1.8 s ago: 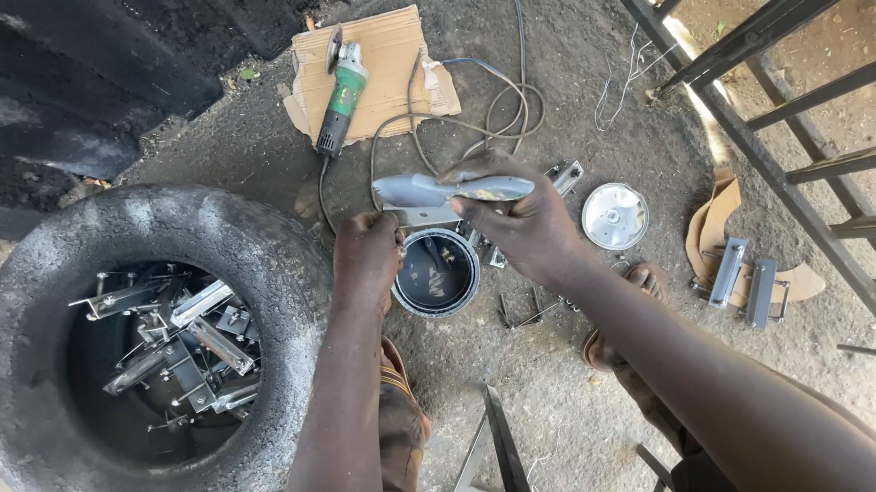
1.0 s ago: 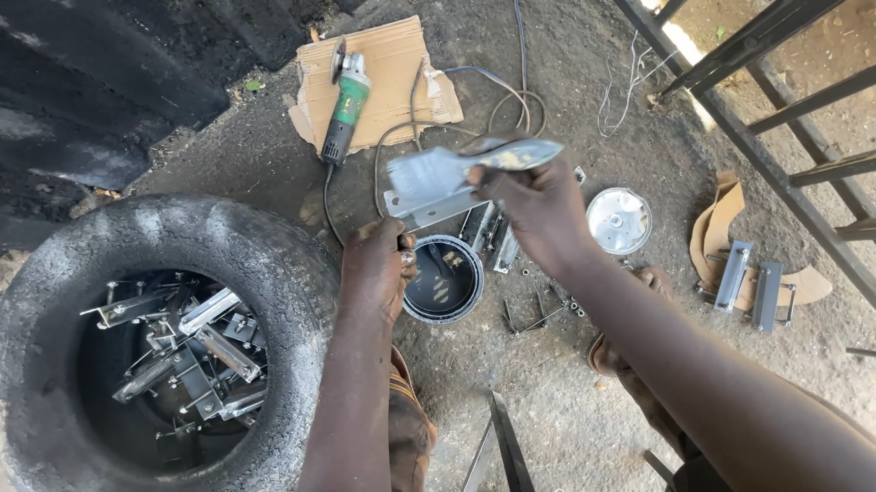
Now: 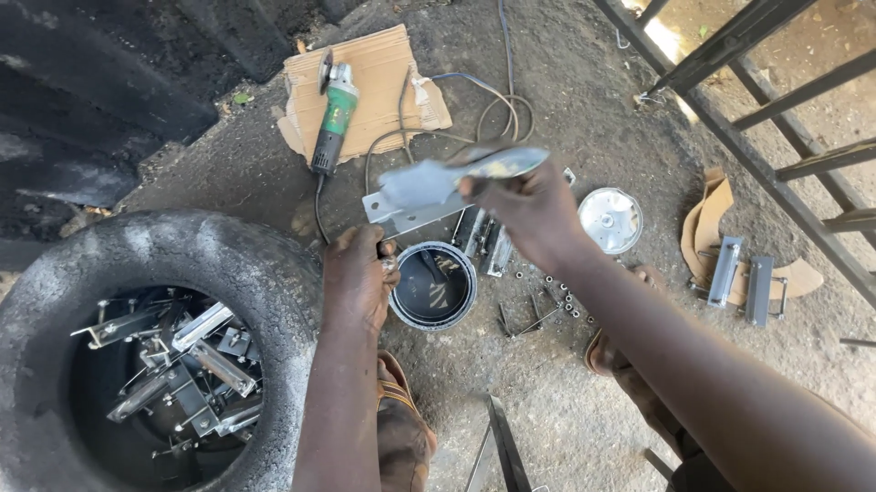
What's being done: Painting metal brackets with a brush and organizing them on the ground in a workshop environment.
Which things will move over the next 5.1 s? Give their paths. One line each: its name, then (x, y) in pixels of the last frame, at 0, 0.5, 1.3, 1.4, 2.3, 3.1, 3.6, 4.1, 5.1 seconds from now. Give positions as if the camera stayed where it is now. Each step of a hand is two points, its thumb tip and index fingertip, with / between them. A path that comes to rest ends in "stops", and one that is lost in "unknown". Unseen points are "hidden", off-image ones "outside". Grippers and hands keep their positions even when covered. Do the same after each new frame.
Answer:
paintbrush coated in gray paint: (458, 174) (497, 145) (563, 112) (549, 123) (449, 185) (550, 124) (563, 121) (502, 162) (529, 155)
gray metal angle bracket with holes: (422, 208) (418, 200) (417, 192) (417, 191) (431, 215) (415, 193) (415, 194) (431, 200) (450, 208)
left hand: (382, 234)/(381, 240) (370, 232)/(369, 238) (365, 233)/(360, 237) (366, 232)/(358, 237) (396, 229)/(392, 238) (368, 230)/(366, 232) (366, 229)/(370, 229) (381, 224)/(389, 217) (376, 210)/(387, 215)
right hand: (460, 184)/(455, 154) (502, 165)/(496, 144) (566, 120)/(566, 101) (549, 127)/(548, 105) (464, 202)/(445, 170) (555, 145)/(549, 122) (570, 130)/(567, 117) (507, 161)/(503, 151) (540, 144)/(538, 138)

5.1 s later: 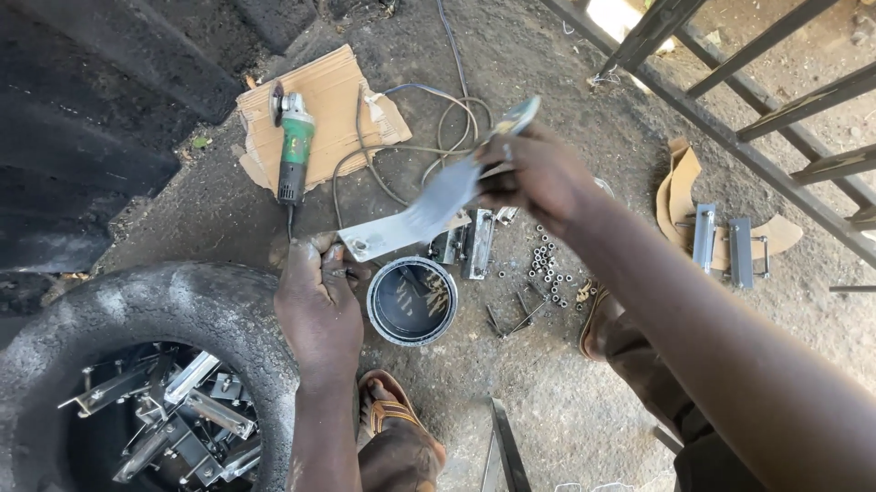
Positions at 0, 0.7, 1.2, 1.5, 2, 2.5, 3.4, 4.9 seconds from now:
paintbrush coated in gray paint: (474, 167) (440, 190) (440, 173) (462, 162) (455, 182) (426, 172) (559, 175) (451, 252)
gray metal angle bracket with holes: (404, 231) (395, 235) (421, 230) (400, 232) (394, 231) (408, 232) (372, 218) (370, 227)
left hand: (328, 245)/(342, 248) (340, 244)/(345, 241) (343, 244)/(348, 246) (339, 246)/(344, 249) (326, 246)/(337, 245) (340, 250)/(342, 253) (364, 267)/(366, 275) (351, 265)/(358, 270)
right hand: (480, 155)/(482, 148) (451, 173)/(444, 163) (454, 156)/(448, 147) (473, 152)/(470, 143) (465, 170)/(459, 163) (442, 173)/(427, 146) (565, 163)/(570, 164) (455, 259)/(450, 246)

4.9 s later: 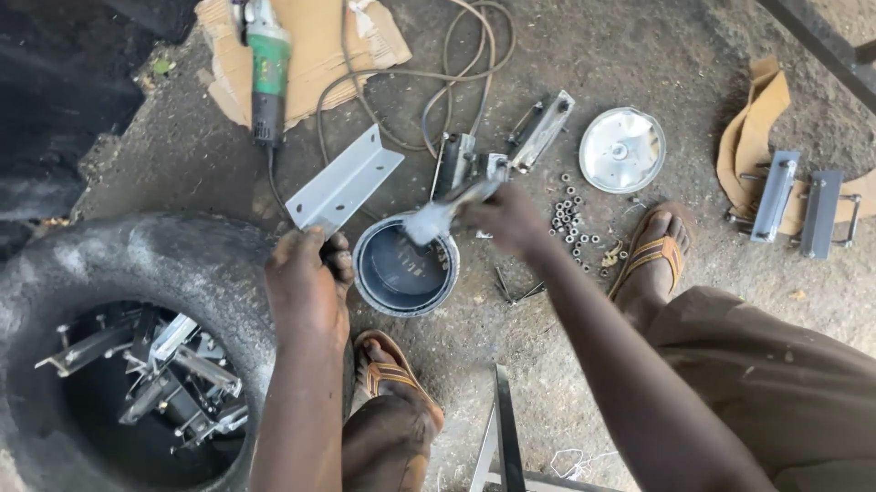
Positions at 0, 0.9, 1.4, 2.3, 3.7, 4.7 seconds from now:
paintbrush coated in gray paint: (453, 209) (455, 206) (366, 209) (439, 159) (628, 175) (639, 164)
gray metal angle bracket with holes: (344, 182) (279, 204) (330, 205) (345, 201) (379, 200) (355, 191)
left hand: (320, 230)/(329, 237) (262, 250)/(283, 246) (306, 248)/(319, 254) (306, 246)/(314, 252) (332, 237)/(346, 237) (332, 255)/(351, 251)
right hand: (457, 218)/(453, 201) (474, 210)/(473, 192) (396, 217)/(392, 184) (462, 171)/(454, 147) (644, 179)/(642, 184) (525, 304)/(528, 296)

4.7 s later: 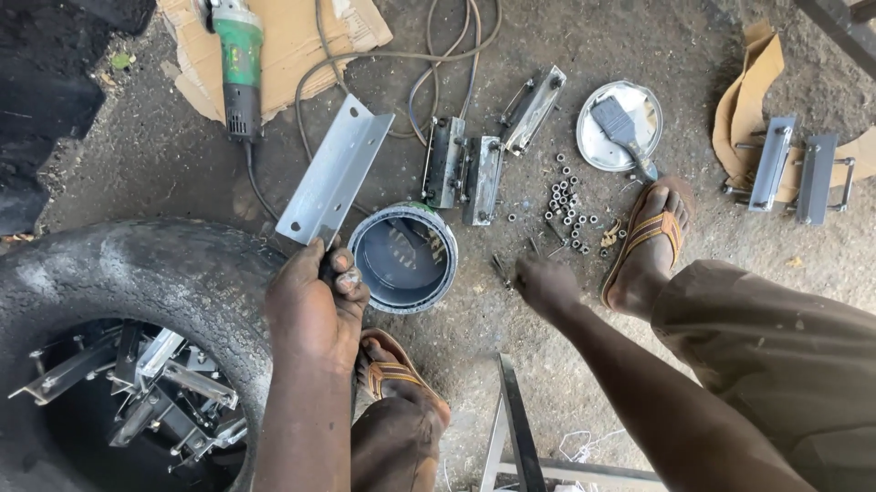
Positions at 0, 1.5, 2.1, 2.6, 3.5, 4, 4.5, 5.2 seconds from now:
gray metal angle bracket with holes: (335, 172) (338, 108) (396, 94) (403, 94) (408, 94) (404, 97) (402, 103) (426, 92)
square metal U-bolt: (517, 271) (540, 88) (551, 62) (540, 69) (540, 70) (535, 79) (530, 86) (523, 92)
left hand: (316, 244)/(336, 239) (405, 210)/(394, 229) (442, 209)/(430, 228) (438, 207)/(433, 221) (441, 205)/(436, 219) (437, 203)/(435, 218) (441, 210)/(440, 227) (441, 204)/(448, 225)
right hand: (520, 285)/(523, 277) (588, 44)/(538, 48) (570, 22)/(557, 45) (564, 24)/(532, 47) (570, 29)/(542, 48) (556, 34)/(527, 58) (553, 38)/(520, 52) (559, 69)/(534, 35)

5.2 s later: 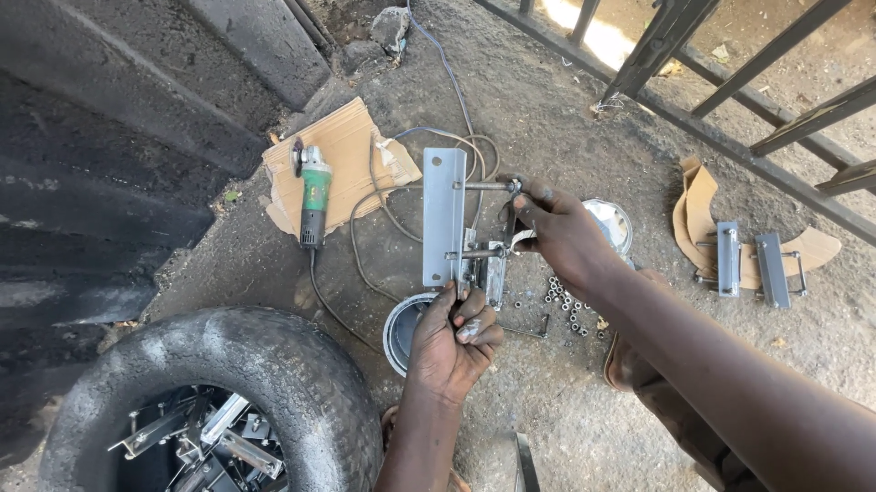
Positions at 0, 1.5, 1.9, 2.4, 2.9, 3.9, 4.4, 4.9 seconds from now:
gray metal angle bracket with holes: (443, 217) (429, 239) (423, 229) (439, 254) (485, 275) (468, 273) (468, 257) (445, 275)
square metal U-bolt: (497, 219) (429, 224) (402, 226) (418, 242) (463, 256) (463, 295) (472, 298) (460, 307)
left hand: (454, 285)/(459, 299) (420, 278)/(427, 293) (393, 282)/(391, 279) (397, 292)/(399, 295) (432, 311)/(435, 304) (425, 291)/(425, 300) (452, 287)/(480, 328) (448, 275)/(481, 313)
right hand: (519, 204)/(506, 186) (466, 283)/(471, 272) (475, 273)/(476, 267) (517, 258)/(521, 248) (529, 237)/(465, 177) (458, 318)/(478, 305) (464, 275)/(470, 309) (446, 296)/(459, 316)

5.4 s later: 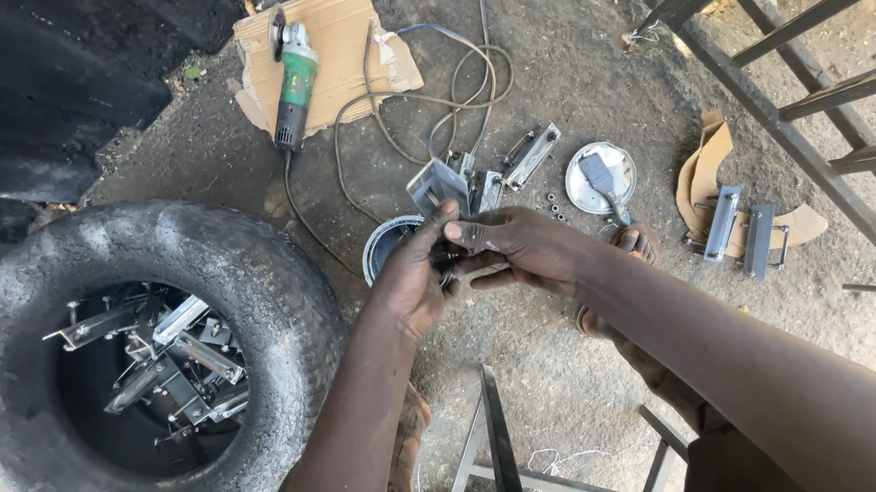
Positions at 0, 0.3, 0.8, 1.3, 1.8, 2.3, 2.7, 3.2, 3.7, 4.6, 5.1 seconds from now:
paintbrush coated in gray paint: (602, 184) (602, 184) (602, 184) (599, 192) (595, 196) (606, 188) (468, 184) (400, 254) (408, 249) (467, 238) (503, 190)
gray metal angle bracket with holes: (439, 190) (368, 182) (376, 242) (398, 250) (389, 233) (394, 203) (338, 186) (289, 185) (292, 189) (312, 174) (333, 164)
square metal U-bolt: (446, 239) (384, 233) (361, 252) (384, 256) (371, 238) (382, 223) (330, 200) (283, 192) (286, 192) (304, 195) (325, 196)
left hand: (455, 198)/(467, 225) (385, 195)/(396, 220) (391, 249)/(335, 263) (411, 258)/(357, 269) (406, 254)/(337, 228) (419, 256)/(338, 197) (380, 219)/(282, 185) (338, 204)/(222, 188) (340, 205)/(237, 196) (366, 220)/(258, 194) (383, 219)/(278, 188)
right hand: (439, 227)/(447, 238) (438, 252)/(438, 224) (560, 245)/(556, 247) (596, 211)/(626, 206) (595, 229)/(589, 216) (605, 201)/(615, 197) (498, 193)/(499, 187) (408, 238)/(411, 236) (403, 256)/(416, 243) (496, 200)/(495, 201) (512, 184)/(504, 185)

